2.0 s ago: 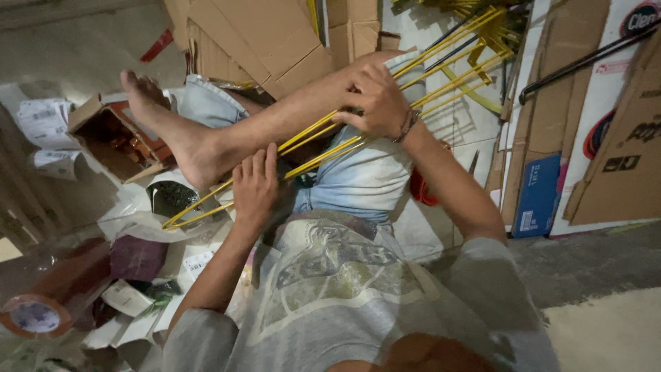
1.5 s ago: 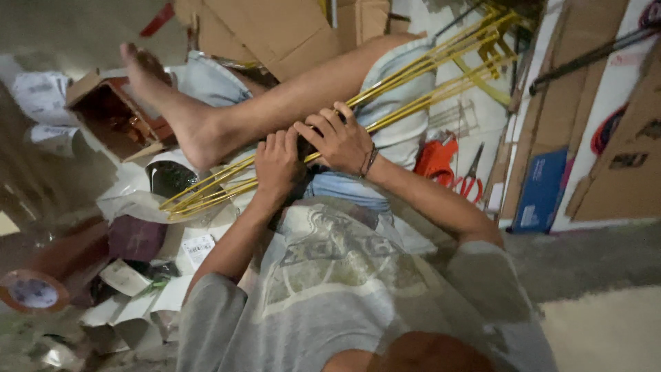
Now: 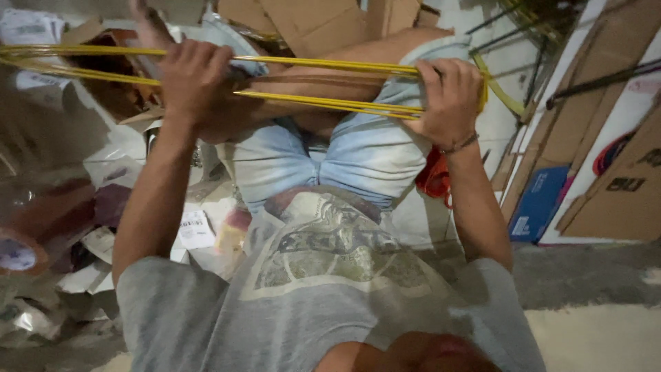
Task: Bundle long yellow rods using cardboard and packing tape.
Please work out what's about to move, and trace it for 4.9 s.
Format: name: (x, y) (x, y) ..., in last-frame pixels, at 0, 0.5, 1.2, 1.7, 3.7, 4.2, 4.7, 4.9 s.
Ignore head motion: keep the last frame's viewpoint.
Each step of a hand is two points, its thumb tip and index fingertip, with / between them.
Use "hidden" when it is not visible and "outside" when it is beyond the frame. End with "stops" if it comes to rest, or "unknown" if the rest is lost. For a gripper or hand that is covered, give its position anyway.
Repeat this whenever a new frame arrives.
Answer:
bundle of long yellow rods: (238, 79) (233, 69) (228, 73) (217, 74) (229, 77) (237, 72) (241, 86) (241, 84)
red-handled scissors: (481, 176) (481, 176) (467, 186) (500, 167) hidden (486, 157) (479, 172) (479, 172)
black hairpin-shaped rod: (511, 31) (511, 31) (511, 31) (511, 31) (511, 31) (511, 31) (552, 18) (569, 37)
left hand: (231, 65)/(225, 56) (268, 82)/(271, 38) (261, 67)/(257, 57) (266, 71)/(258, 54) (276, 86)/(270, 55) (268, 63)/(274, 50) (263, 63)/(266, 57) (262, 91)/(265, 59)
right hand: (388, 115)/(418, 63) (369, 107)/(400, 58) (460, 185)/(477, 185) (490, 161)/(499, 159) unknown

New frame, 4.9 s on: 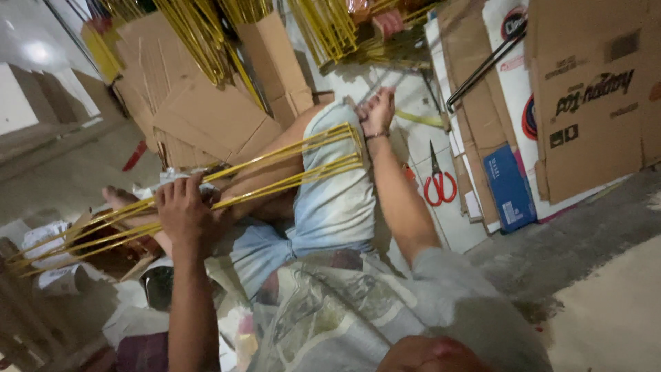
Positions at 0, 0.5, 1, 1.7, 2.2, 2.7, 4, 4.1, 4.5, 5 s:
bundle of long yellow rods: (191, 202) (191, 201) (190, 201) (193, 198) (191, 200) (183, 202) (166, 206) (170, 210) (176, 202) (183, 204)
black hairpin-shaped rod: (408, 64) (458, 61) outside hidden hidden hidden hidden hidden hidden hidden
single yellow hairpin-shaped rod: hidden hidden hidden hidden hidden (323, 10) (341, 113) (345, 116) (323, 50) (336, 75)
left hand: (212, 200)/(202, 176) (225, 205)/(198, 176) (222, 200)/(200, 171) (230, 200)/(204, 173) (220, 191)/(202, 177) (214, 192)/(198, 176) (209, 195)/(198, 180) (202, 189)/(198, 179) (222, 194)/(198, 174) (209, 195)/(200, 174)
right hand: (393, 86)/(377, 93) (509, 24)/(489, 23) outside (350, 85)/(347, 76) (359, 68)/(359, 62) (350, 20)/(359, 28) (405, 185)/(411, 201) (403, 171)/(409, 186) (355, 67)/(367, 85) (374, 114)/(382, 127)

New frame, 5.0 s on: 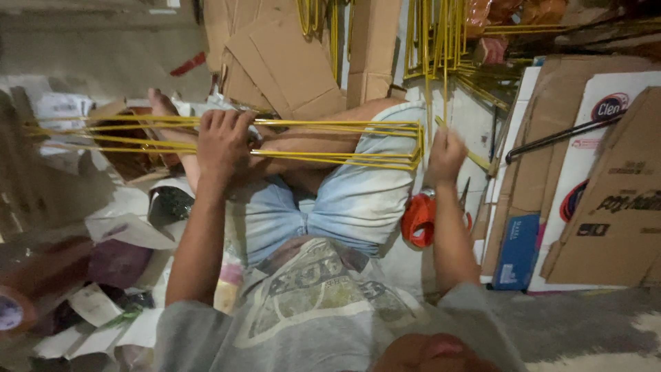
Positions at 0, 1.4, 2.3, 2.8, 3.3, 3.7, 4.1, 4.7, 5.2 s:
bundle of long yellow rods: (225, 137) (241, 138) (219, 134) (217, 140) (215, 135) stops
red-handled scissors: (464, 209) (457, 214) (469, 157) (468, 148) (466, 141) (465, 135) (454, 146) (455, 160) (455, 160)
single yellow hairpin-shaped rod: (437, 77) (409, 99) (409, 99) (409, 99) (409, 99) (409, 99) (409, 99) (411, 102) (475, 129)
left hand: (252, 138)/(254, 115) (252, 125)/(253, 117) (251, 131)/(256, 112) (259, 144)/(254, 115) (252, 127)/(252, 112) (262, 136)/(251, 113) (251, 126)/(250, 118) (247, 126)/(244, 121) (257, 140)/(247, 114)
right hand: (442, 128)/(441, 144) (446, 220)/(456, 219) (456, 158)/(458, 151) unknown

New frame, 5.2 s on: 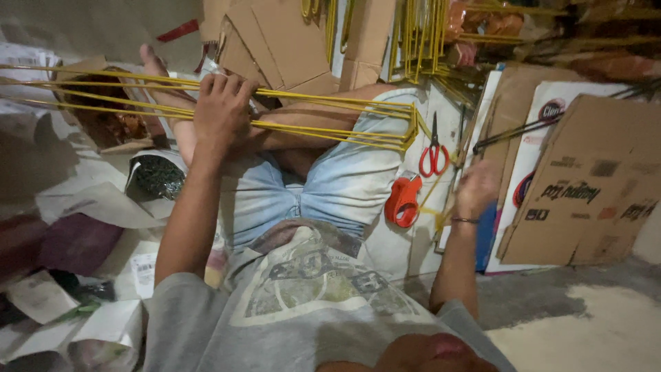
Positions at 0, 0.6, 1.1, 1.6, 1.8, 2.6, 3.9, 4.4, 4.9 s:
bundle of long yellow rods: (212, 103) (214, 105) (225, 118) (247, 114) (247, 114) (258, 112) (207, 118) (205, 118) (217, 120)
single yellow hairpin-shaped rod: (470, 109) (455, 90) (470, 86) (355, 130) (237, 149) (265, 110) hidden hidden hidden
left hand: (258, 114)/(252, 85) (249, 96)/(249, 87) (281, 132)/(274, 99) (293, 165)/(257, 100) (254, 148)/(249, 112) (300, 126)/(302, 92) (316, 133)/(307, 104) (317, 135)/(311, 104) (314, 136)/(307, 108)
right hand: (488, 163)/(469, 176) (458, 163)/(445, 180) (475, 166)/(462, 181) (380, 168)/(383, 174) (325, 182)/(332, 172) (361, 145)/(381, 105) unknown

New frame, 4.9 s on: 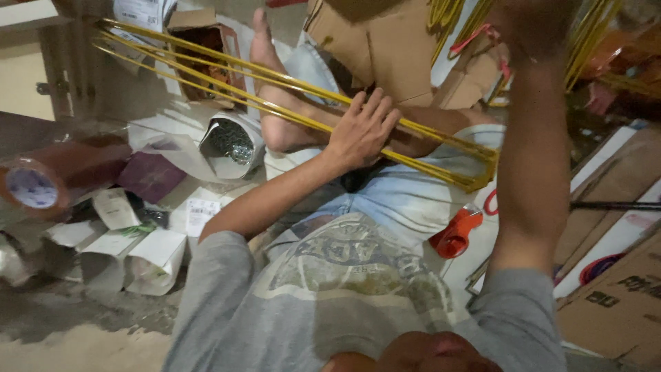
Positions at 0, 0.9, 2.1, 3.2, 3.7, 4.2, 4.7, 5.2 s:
bundle of long yellow rods: (299, 101) (325, 107) (339, 105) (337, 109) (337, 113) (336, 116) (330, 112) (328, 116)
small cardboard strip: hidden (497, 192) (465, 163) (463, 185) (461, 169) (465, 165) (474, 170) (465, 169)
scrap of clear and yellow tape: hidden (489, 115) (528, 136) (562, 137) (540, 127) (514, 115) (482, 101) (482, 101)
left hand: (389, 143)/(394, 114) (396, 146)/(418, 127) (434, 205)/(462, 151) (527, 140)/(518, 135) unknown
right hand: outside (554, 213)/(559, 219) (463, 188)/(465, 165) (459, 201)/(466, 191) (439, 200)/(456, 177) (451, 196)/(463, 175) (482, 178)/(469, 178) (478, 187)/(475, 187)

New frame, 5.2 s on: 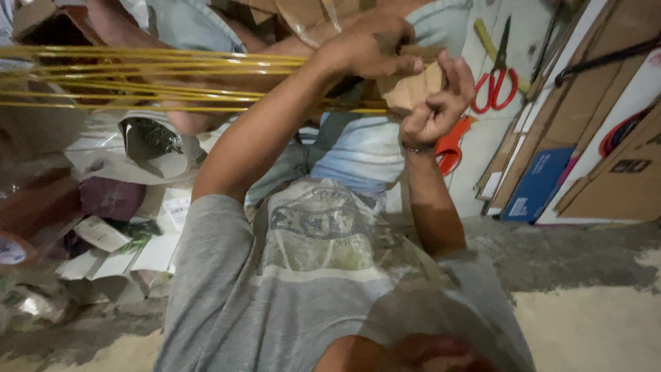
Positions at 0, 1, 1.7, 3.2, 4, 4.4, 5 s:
bundle of long yellow rods: (222, 82) (215, 77) (216, 79) (212, 75) (202, 69) (205, 66) (203, 75)
small cardboard strip: (415, 83) (424, 66) (422, 68) (423, 68) (424, 38) (409, 48) (416, 52)
left hand: (423, 66)/(395, 53) (425, 40)/(410, 38) (428, 35)/(426, 33) (425, 97)/(431, 33) (417, 24)/(433, 4) (405, 60)/(427, 18) (396, 72)/(401, 56)
right hand: (429, 103)/(428, 103) (431, 63)/(444, 58) (438, 60)/(467, 20) (448, 48)/(436, 38) (375, 96)/(425, 84) (397, 90)/(415, 38) (409, 112)/(422, 71)

